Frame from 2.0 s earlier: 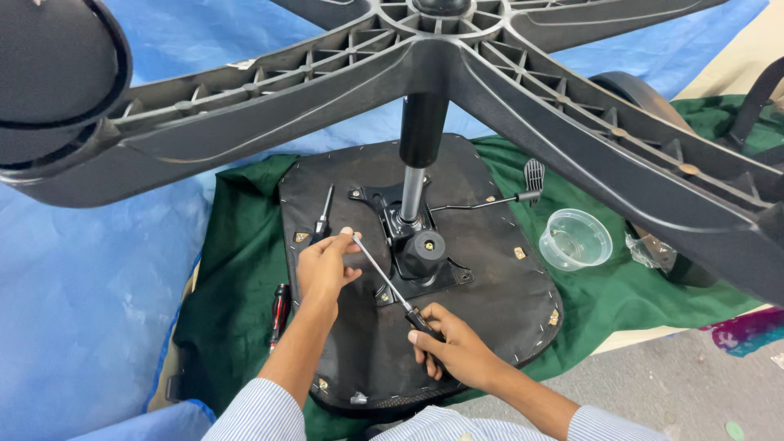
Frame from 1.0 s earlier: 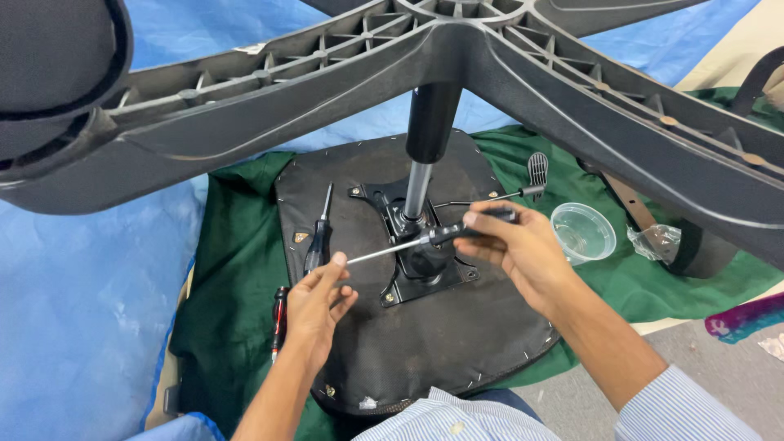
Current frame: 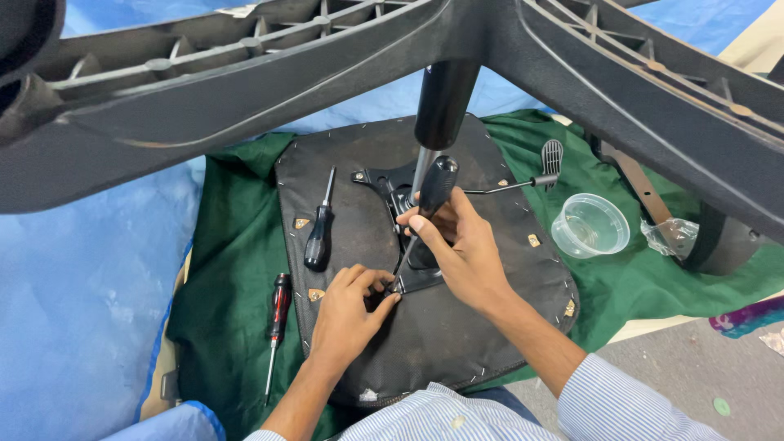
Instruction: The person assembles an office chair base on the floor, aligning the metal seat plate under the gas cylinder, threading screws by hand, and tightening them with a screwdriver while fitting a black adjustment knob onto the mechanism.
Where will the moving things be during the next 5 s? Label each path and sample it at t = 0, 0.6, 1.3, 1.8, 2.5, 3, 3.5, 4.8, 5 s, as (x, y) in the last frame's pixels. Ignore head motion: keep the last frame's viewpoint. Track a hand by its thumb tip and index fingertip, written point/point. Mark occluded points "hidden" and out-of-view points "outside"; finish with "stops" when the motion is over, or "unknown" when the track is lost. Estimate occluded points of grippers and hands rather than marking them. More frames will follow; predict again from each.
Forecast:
long screwdriver with black handle: (424, 217) (420, 225) (417, 236) (420, 235) (418, 228) (423, 235) (419, 235) (417, 218) (423, 223)
left hand: (396, 297)/(390, 279) (396, 293)/(393, 278) (390, 294)/(392, 282) (391, 298)/(392, 282) (436, 245)/(452, 196) (447, 267)/(461, 224) (421, 261)/(443, 223) (430, 232)/(419, 195) (434, 242)/(432, 202)
right hand: (415, 219)/(418, 203) (405, 232)/(421, 212) (399, 257)/(410, 233) (399, 258)/(414, 236) (398, 260)/(407, 227) (434, 223)/(450, 200) (424, 246)/(424, 215) (417, 233)/(413, 189) (411, 231)/(420, 188)

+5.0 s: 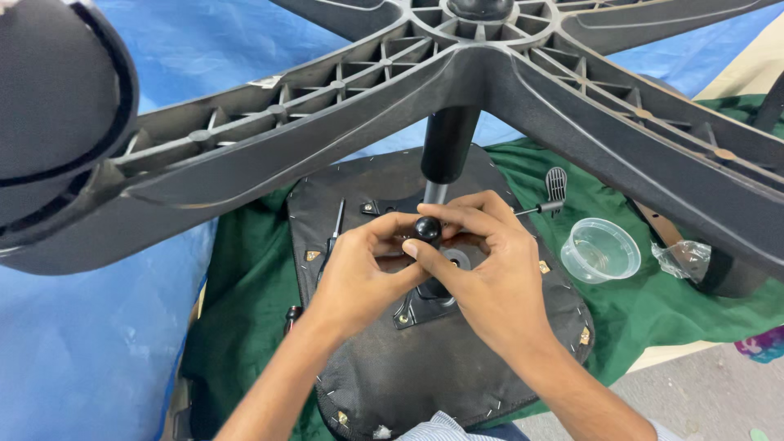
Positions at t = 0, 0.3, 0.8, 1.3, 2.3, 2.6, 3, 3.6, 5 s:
long screwdriver with black handle: (424, 244) (419, 255) (420, 244) (420, 244) (421, 242) (426, 243) (432, 254) (424, 251) (435, 256)
left hand: (435, 262)/(432, 224) (416, 269)/(427, 237) (425, 263)/(416, 227) (439, 255)/(409, 231) (432, 265)/(422, 240) (438, 265)/(426, 236) (430, 289)/(436, 259) (436, 280)/(426, 261) (436, 288)/(434, 264)
right hand: (412, 251)/(420, 211) (412, 253)/(421, 214) (424, 250)/(413, 210) (433, 247)/(405, 216) (430, 244)/(407, 216) (430, 242)/(413, 210) (422, 256)/(429, 224) (428, 252)/(412, 216) (453, 249)/(431, 229)

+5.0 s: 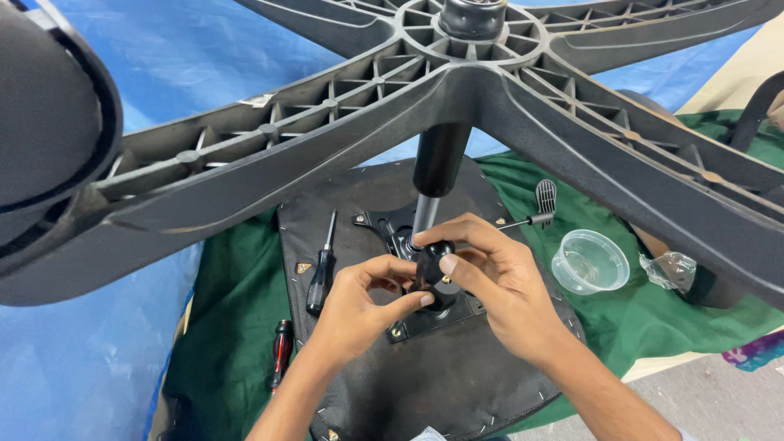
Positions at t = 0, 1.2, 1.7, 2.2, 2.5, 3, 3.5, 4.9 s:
long screwdriver with black handle: (428, 271) (438, 273) (445, 279) (444, 276) (443, 271) (432, 269) (429, 270) (409, 278)
left hand: (429, 302)/(427, 278) (439, 298)/(436, 274) (443, 305)/(441, 280) (437, 301)/(442, 283) (439, 305)/(436, 280) (435, 305)/(419, 281) (436, 307)/(411, 284) (398, 345)/(395, 334)
right hand: (446, 264)/(423, 244) (431, 270)/(441, 253) (440, 276)/(451, 262) (437, 277)/(436, 258) (438, 279)/(430, 255) (429, 289)/(418, 238) (423, 236)/(411, 244) (417, 250)/(406, 257)

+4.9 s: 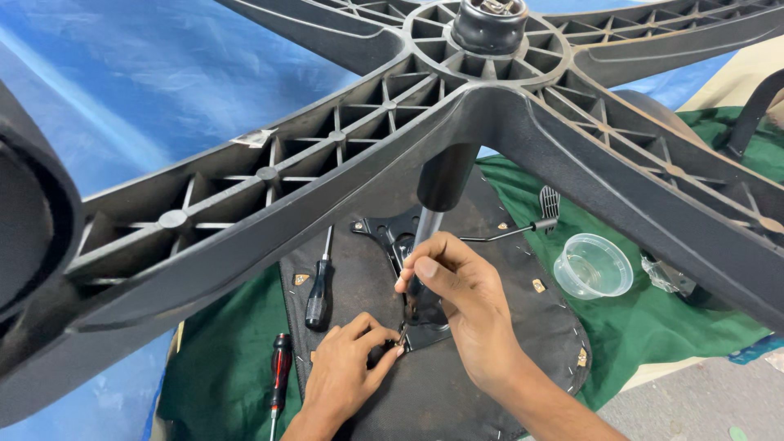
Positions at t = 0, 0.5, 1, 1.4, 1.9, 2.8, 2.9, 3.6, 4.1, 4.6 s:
left hand: (398, 353)/(395, 342) (399, 352)/(395, 340) (399, 352)/(396, 340) (401, 351)/(396, 343) (409, 354)/(398, 345) (402, 317)/(404, 291) (410, 320)/(420, 281) (423, 318)/(426, 306) (431, 322)/(414, 301) (435, 324)/(420, 272)
right hand: (424, 263)/(412, 269) (437, 240)/(415, 254) (419, 242)/(412, 251) (409, 256)/(420, 253) (413, 260)/(398, 260) (433, 239)/(411, 244) (429, 242)/(409, 250) (432, 245)/(412, 277) (413, 268)/(413, 255) (422, 273)/(418, 244)

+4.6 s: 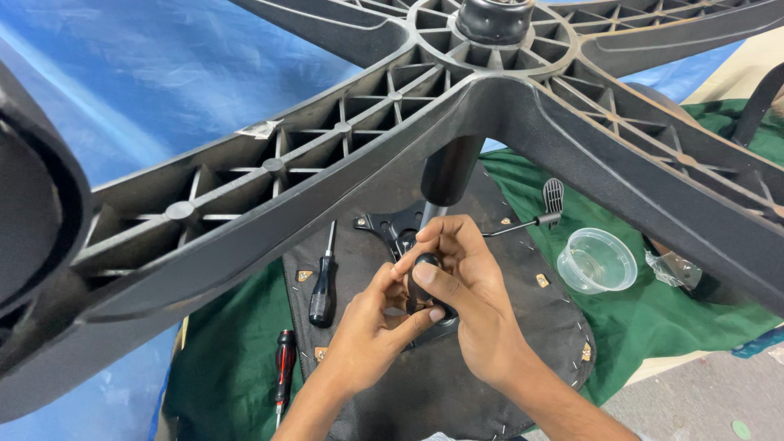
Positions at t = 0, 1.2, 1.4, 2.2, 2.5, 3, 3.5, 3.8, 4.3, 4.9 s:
long screwdriver with black handle: (419, 284) (424, 288) (439, 286) (426, 283) (432, 283) (443, 286) (433, 292) (427, 291) (423, 289) (407, 293)
left hand: (438, 317)/(423, 265) (435, 313)/(428, 291) (441, 315)/(430, 288) (432, 308)/(426, 287) (443, 319)/(432, 286) (453, 317)/(444, 305) (443, 320)/(442, 310) (435, 334)/(424, 315) (396, 348)/(398, 333) (401, 352)/(397, 337)
right hand: (424, 265)/(420, 236) (446, 267)/(448, 227) (462, 263)/(442, 228) (458, 247)/(430, 255) (465, 249)/(432, 228) (463, 247)/(431, 239) (439, 243)/(418, 256) (442, 234)/(422, 270) (419, 237)/(428, 279) (398, 266)/(424, 273)

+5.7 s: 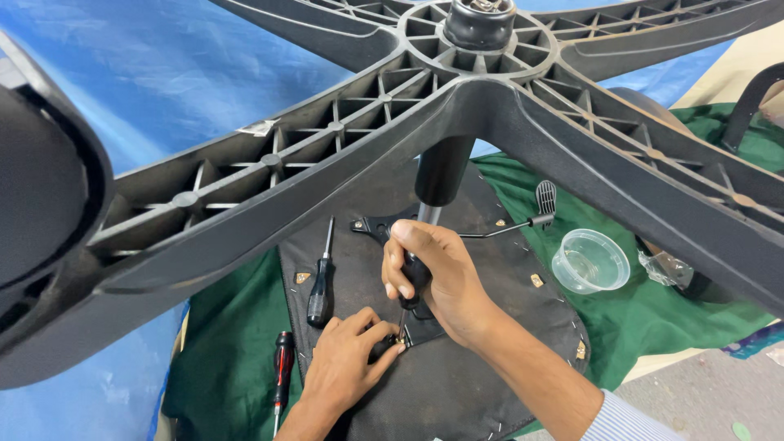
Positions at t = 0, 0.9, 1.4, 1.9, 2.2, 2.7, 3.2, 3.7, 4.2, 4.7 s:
long screwdriver with black handle: (410, 288) (408, 281) (409, 280) (417, 285) (422, 287) (431, 289) (434, 283) (426, 288) (436, 291) (447, 282)
left hand: (401, 348)/(394, 335) (377, 339)/(384, 302) (371, 295)/(370, 264) (422, 271)/(457, 241) (427, 281)/(453, 251) (446, 287)/(454, 248) (464, 284)/(452, 256) (458, 278)/(437, 265) (464, 282)/(467, 279) (465, 291)/(469, 260)
right hand: (403, 226)/(403, 268) (374, 266)/(410, 277) (384, 285)/(402, 270) (406, 298)/(417, 263) (413, 305)/(410, 262) (425, 303)/(412, 262) (417, 305)/(420, 263) (420, 324)/(424, 299) (425, 329)/(424, 307) (430, 327)/(435, 309)

